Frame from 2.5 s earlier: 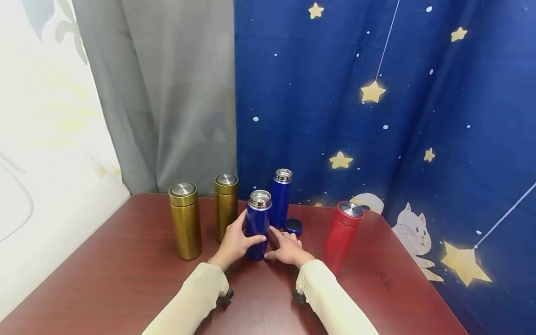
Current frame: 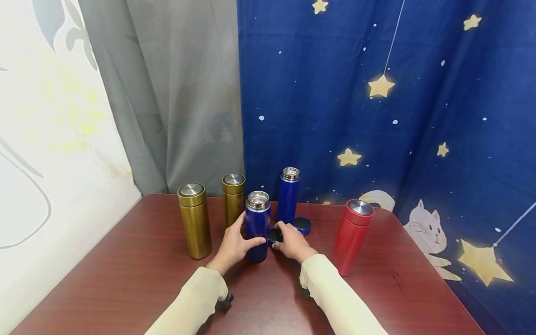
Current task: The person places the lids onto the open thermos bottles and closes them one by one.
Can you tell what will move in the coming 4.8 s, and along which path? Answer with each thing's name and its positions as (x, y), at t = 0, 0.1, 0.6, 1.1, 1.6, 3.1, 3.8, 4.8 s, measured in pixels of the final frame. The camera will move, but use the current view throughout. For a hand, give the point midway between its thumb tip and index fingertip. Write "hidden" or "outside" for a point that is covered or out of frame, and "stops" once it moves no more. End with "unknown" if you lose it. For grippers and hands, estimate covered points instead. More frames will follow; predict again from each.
blue thermos lid with black top: (275, 235) (276, 235) (281, 232) (282, 232) (285, 230) (282, 216) (278, 208) (269, 200)
right hand: (269, 239) (269, 238) (273, 232) (274, 230) (277, 228) (280, 211) (276, 205) (266, 199)

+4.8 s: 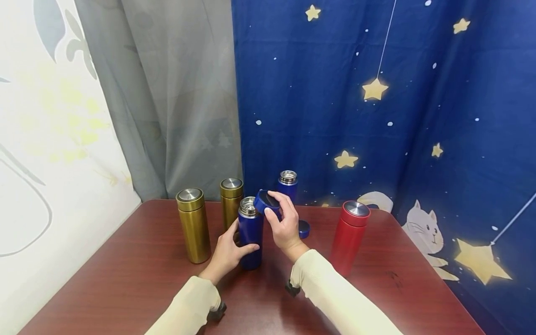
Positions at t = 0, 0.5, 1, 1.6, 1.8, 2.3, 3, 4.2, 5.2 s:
blue thermos lid with black top: (266, 202) (262, 200) (257, 198) (249, 199) stops
left hand: (246, 230) (246, 230) (246, 229) (246, 230) (246, 230) (246, 230) (245, 231) (247, 214) (248, 214)
right hand: (263, 202) (257, 199) (250, 196) (242, 197) (242, 198) (242, 198) (242, 199) stops

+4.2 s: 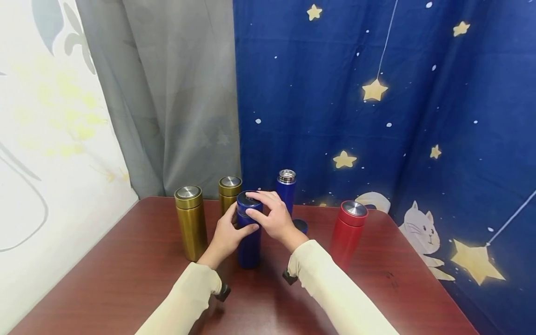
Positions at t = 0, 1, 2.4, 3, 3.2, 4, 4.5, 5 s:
right hand: (242, 203) (240, 202) (241, 203) (246, 204) (245, 205) (242, 203) (251, 201) (259, 203)

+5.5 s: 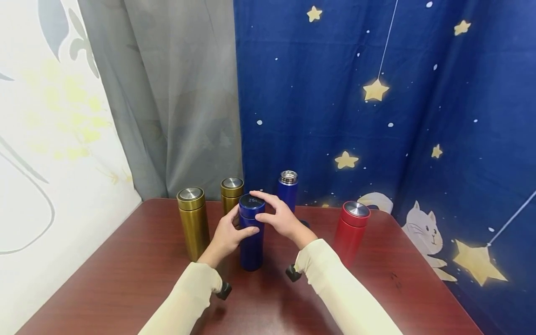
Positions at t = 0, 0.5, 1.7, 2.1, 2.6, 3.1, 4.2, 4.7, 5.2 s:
right hand: (249, 204) (246, 206) (243, 205) (241, 206) (238, 205) (241, 206) (243, 204) stops

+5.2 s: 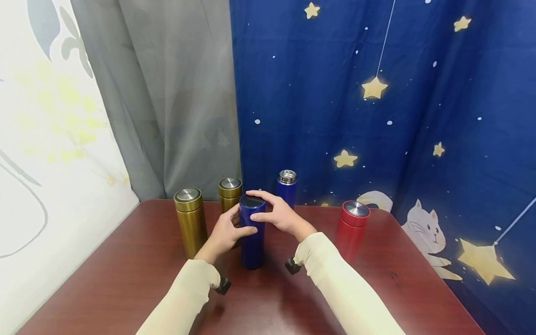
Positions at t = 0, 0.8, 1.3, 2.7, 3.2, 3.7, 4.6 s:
blue thermos bottle: (252, 237) (251, 237) (251, 238) (249, 227) stops
left hand: (249, 215) (247, 212) (245, 211) (240, 212) (240, 223) (255, 230) (267, 228)
right hand: (244, 204) (242, 204) (240, 203) (255, 199) (268, 203) (283, 208) (285, 228)

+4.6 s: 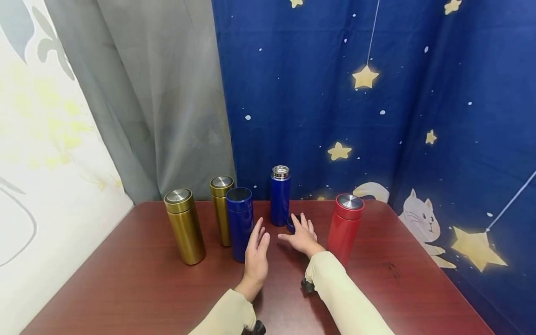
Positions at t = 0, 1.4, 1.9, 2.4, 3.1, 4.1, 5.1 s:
blue thermos bottle: (280, 196) (280, 196) (280, 194) (281, 195) (280, 198) (279, 206) (280, 212)
blue thermos lid with black top: (292, 223) (295, 234) (298, 236) (297, 241) (297, 242) (297, 243) (301, 235)
left hand: (260, 226) (268, 206) (271, 200) (272, 192) (272, 194) (271, 202) (273, 208)
right hand: (281, 225) (288, 234) (290, 240) (288, 245) (288, 246) (288, 244) (292, 234)

